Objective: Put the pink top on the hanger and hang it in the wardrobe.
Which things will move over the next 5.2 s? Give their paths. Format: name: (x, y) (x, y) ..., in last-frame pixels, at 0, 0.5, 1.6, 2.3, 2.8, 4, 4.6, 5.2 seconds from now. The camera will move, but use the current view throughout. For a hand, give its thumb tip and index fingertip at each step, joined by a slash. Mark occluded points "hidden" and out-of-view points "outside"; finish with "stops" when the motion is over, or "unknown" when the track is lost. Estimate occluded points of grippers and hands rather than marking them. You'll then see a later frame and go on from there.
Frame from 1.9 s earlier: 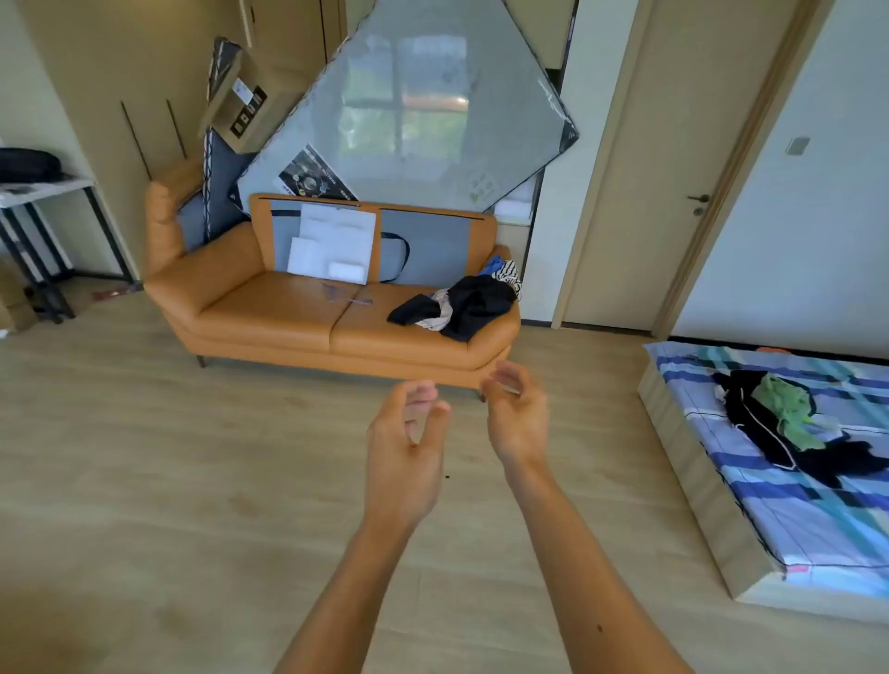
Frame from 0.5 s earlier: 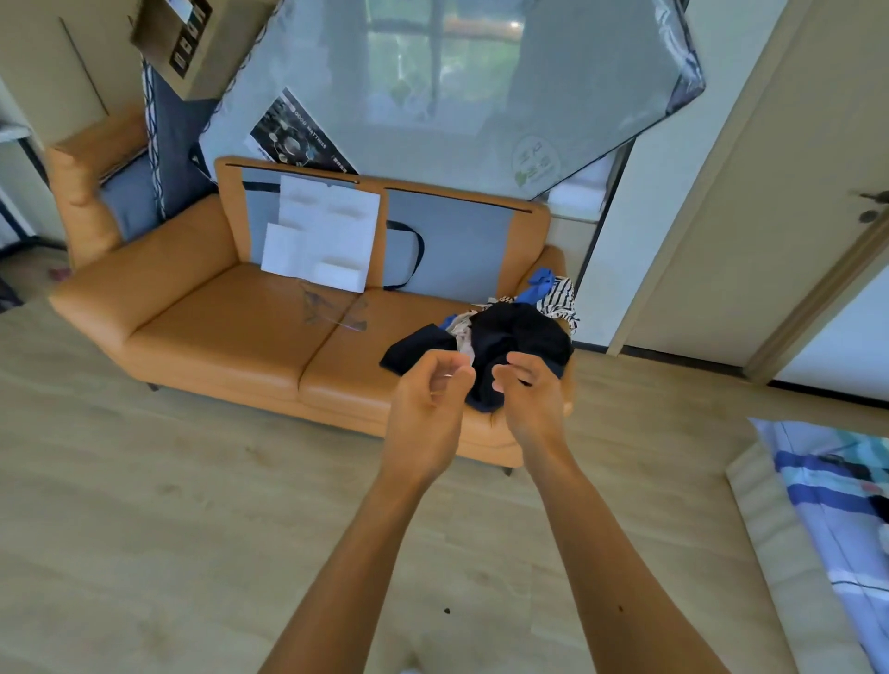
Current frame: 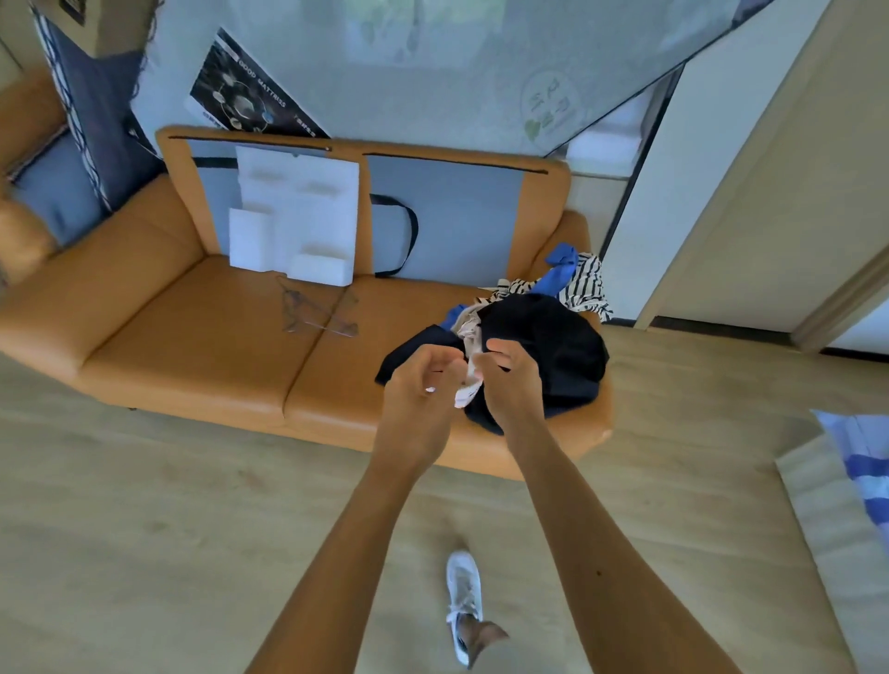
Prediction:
pink and black collared top: (525, 347) (525, 347) (506, 340) (478, 335) (430, 261) (363, 110) (342, 123) (339, 118)
left hand: (459, 361)/(469, 361) (425, 259)/(431, 261) (449, 252)/(454, 250) (463, 277)/(467, 282) (431, 247)/(428, 257) (348, 45)/(349, 48) (313, 55)/(322, 58) (280, 48)/(279, 58)
right hand: (479, 352)/(487, 341) (455, 288)/(461, 286) (527, 331)/(548, 298) (498, 316)/(502, 321) (424, 252)/(427, 252) (366, 38)/(361, 39) (363, 61)/(359, 53) (360, 14)/(370, 34)

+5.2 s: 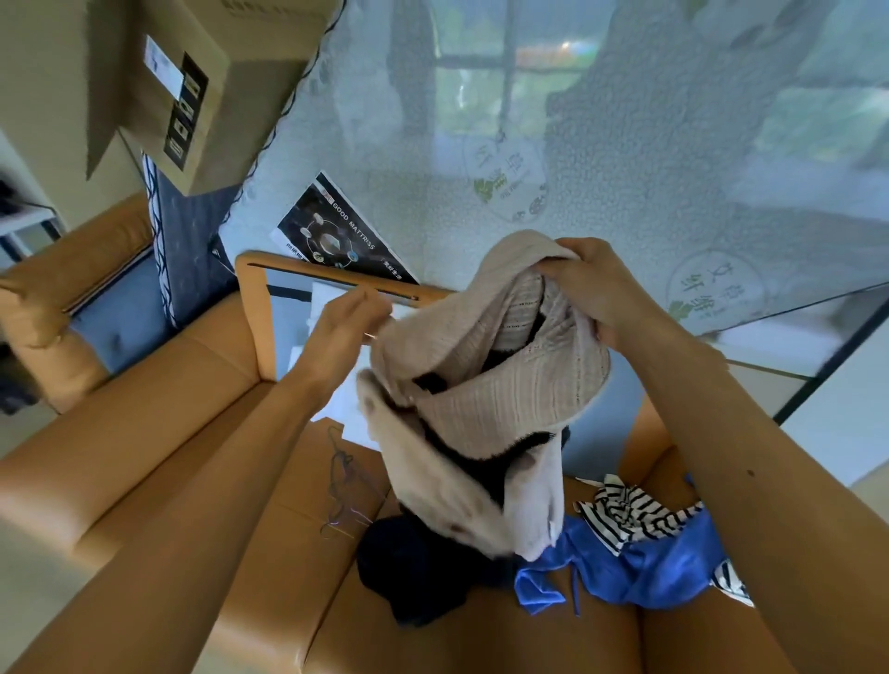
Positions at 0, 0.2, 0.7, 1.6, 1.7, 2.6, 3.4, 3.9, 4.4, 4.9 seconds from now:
pink and black collared top: (472, 424) (486, 452) (461, 461) (410, 491) (411, 504) (386, 541) (346, 548) (367, 534) (386, 537) (393, 480)
teal wire hanger: (346, 489) (346, 489) (346, 489) (346, 489) (346, 489) (346, 489) (354, 491) (342, 432) (435, 408) (509, 317)
left hand: (392, 303)/(388, 320) (477, 352)/(457, 308) (407, 321)/(433, 308) (348, 392)/(347, 419) (361, 413)/(337, 437) (372, 524)/(363, 533) (362, 556)/(352, 566) (369, 543)/(359, 552) (380, 508)/(376, 517) (389, 407)/(383, 413)
right hand: (529, 262)/(536, 280) (489, 279)/(486, 286) (568, 334)/(542, 312) (526, 387)/(520, 406) (516, 414)/(514, 430) (421, 501)/(437, 479) (331, 512)/(343, 501) (323, 434)/(333, 444) (413, 384)/(406, 390) (521, 312)/(504, 326)

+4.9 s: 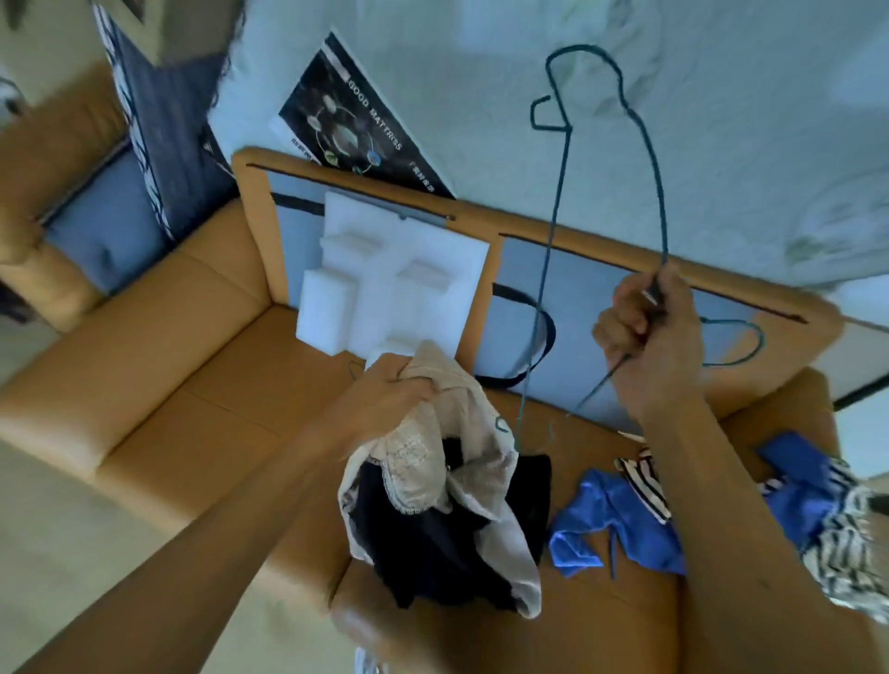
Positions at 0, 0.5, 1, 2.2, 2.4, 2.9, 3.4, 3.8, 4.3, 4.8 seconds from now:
pink and black collared top: (444, 500) (456, 400) (389, 341) (472, 303) (461, 333) (456, 366) (401, 327) (411, 329) (479, 339) (559, 312)
teal wire hanger: (611, 264) outside (513, 182) outside outside hidden hidden hidden hidden hidden
left hand: (436, 391)/(432, 406) (429, 123)/(458, 91) outside outside outside outside/(376, 34) outside outside unknown
right hand: (654, 266)/(632, 291) (729, 49)/(668, 150) (553, 228)/(508, 261) (680, 66)/(696, 185) (598, 92)/(689, 219) outside/(719, 11) outside unknown

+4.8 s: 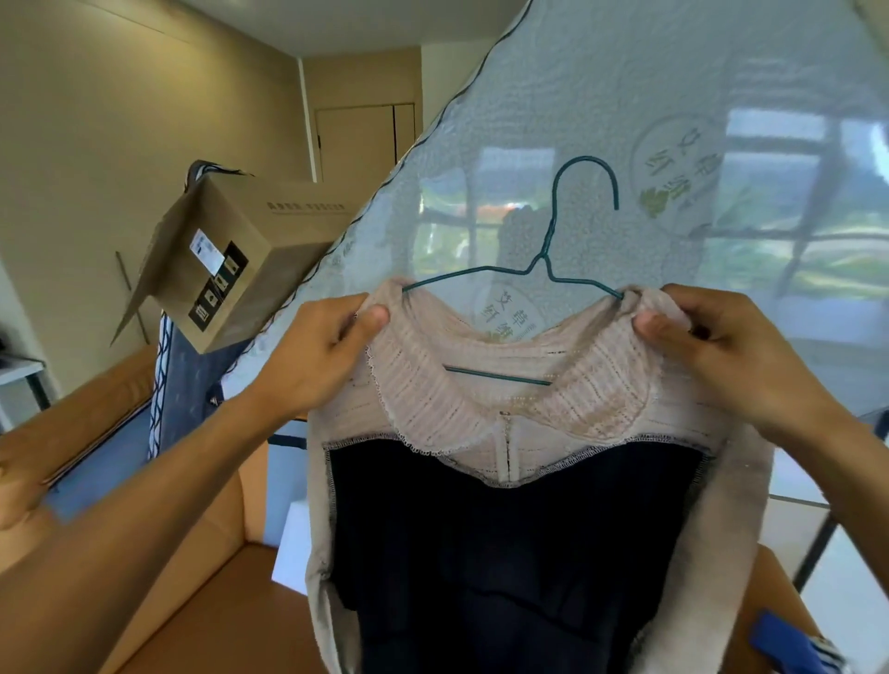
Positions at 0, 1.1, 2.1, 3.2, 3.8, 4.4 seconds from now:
pink and black collared top: (514, 514) (480, 443) (489, 447) (515, 487) (489, 472) (511, 467)
teal wire hanger: (535, 289) (480, 207) (479, 316) (511, 290) (494, 277) (480, 249)
left hand: (383, 300)/(347, 337) (304, 221)/(298, 275) (361, 176)/(368, 229) (344, 246)/(334, 295) (376, 274)/(342, 314) (339, 259)/(319, 308)
right hand: (634, 317)/(653, 349) (725, 238)/(717, 262) (602, 318)/(644, 343) (624, 307)/(638, 339) (611, 309)/(620, 340) (638, 283)/(681, 328)

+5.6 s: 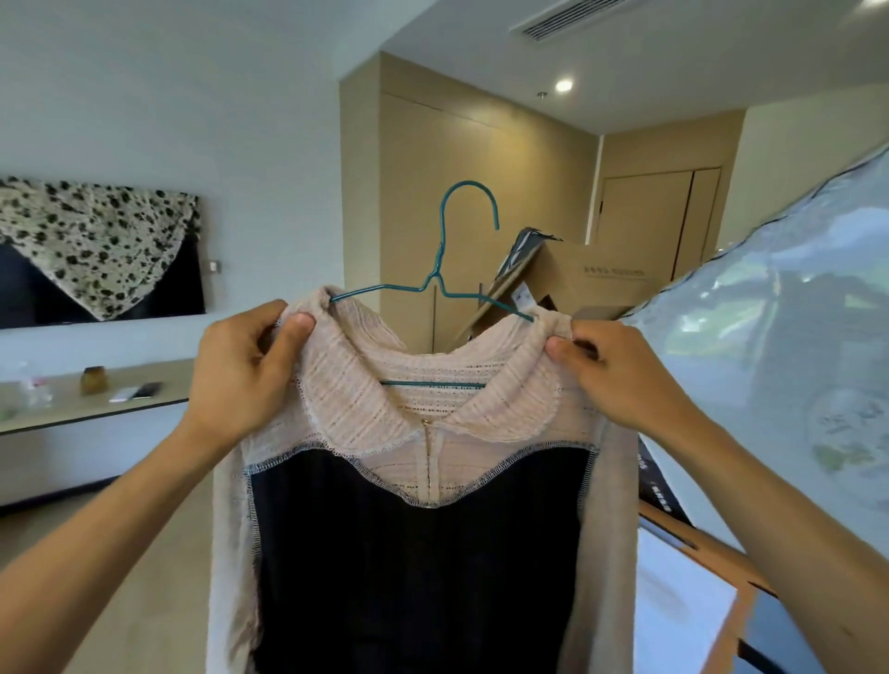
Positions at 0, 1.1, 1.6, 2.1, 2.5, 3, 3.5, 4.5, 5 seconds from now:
pink and black collared top: (421, 521) (76, 416) (82, 379) (149, 346) (226, 323) (277, 308) (321, 300) (417, 287) (450, 284)
teal wire hanger: (435, 303) (79, 291) (96, 288) (179, 286) (246, 275) (298, 276) (345, 272) (432, 262) (461, 266)
left hand: (305, 313)/(270, 357) outside (21, 292)/(5, 313) (136, 292)/(137, 298) (213, 277)/(216, 283) (278, 280)/(281, 282) (336, 289)/(338, 283) (427, 271)/(427, 267) (455, 276)/(454, 272)
right hand: (547, 339)/(559, 368) (161, 307)/(175, 320) (158, 298)/(168, 309) (227, 295)/(219, 293) (277, 285)/(278, 291) (308, 286)/(315, 284) (338, 280)/(333, 288) (429, 266)/(429, 273) (465, 273)/(464, 277)

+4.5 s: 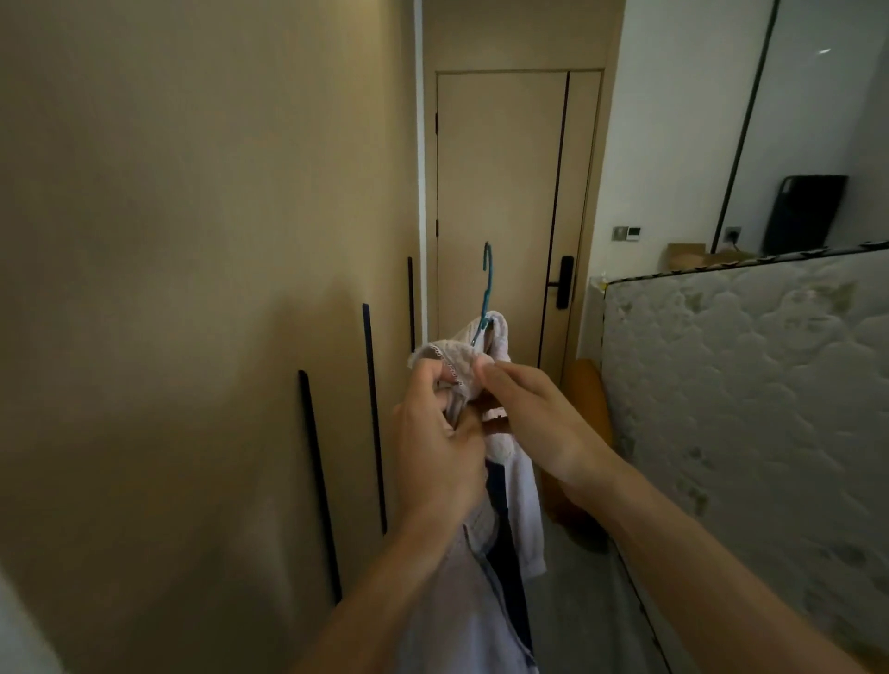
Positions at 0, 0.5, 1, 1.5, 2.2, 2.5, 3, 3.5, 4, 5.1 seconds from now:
pink and black collared top: (479, 535) (450, 373) (428, 310) (412, 310) (459, 321) (479, 308) (502, 301) (508, 287) (512, 278) (487, 273)
teal wire hanger: (482, 322) (451, 288) (413, 267) (392, 283) (420, 272) (444, 261) (479, 250) (486, 237) (497, 235) (462, 227)
wooden wardrobe door with black handle: (386, 264) (386, 264) (386, 264) (386, 264) (362, 259) (402, 250) (447, 268) (448, 261) (450, 249) (488, 201)
left hand: (478, 394)/(471, 369) (436, 330)/(438, 318) (400, 299)/(396, 290) (398, 308)/(380, 308) (426, 293)/(427, 289) (456, 279)/(449, 279) (472, 267)/(478, 260) (478, 255)/(484, 248) (489, 247)/(486, 244) (389, 260)/(374, 250)
right hand: (480, 356)/(458, 393) (469, 310)/(463, 323) (437, 273)/(437, 275) (371, 296)/(369, 299) (365, 316)/(365, 321) (391, 313)/(401, 315) (466, 296)/(476, 299) (490, 282)/(491, 283) (493, 267)/(497, 260) (479, 232)/(479, 241)

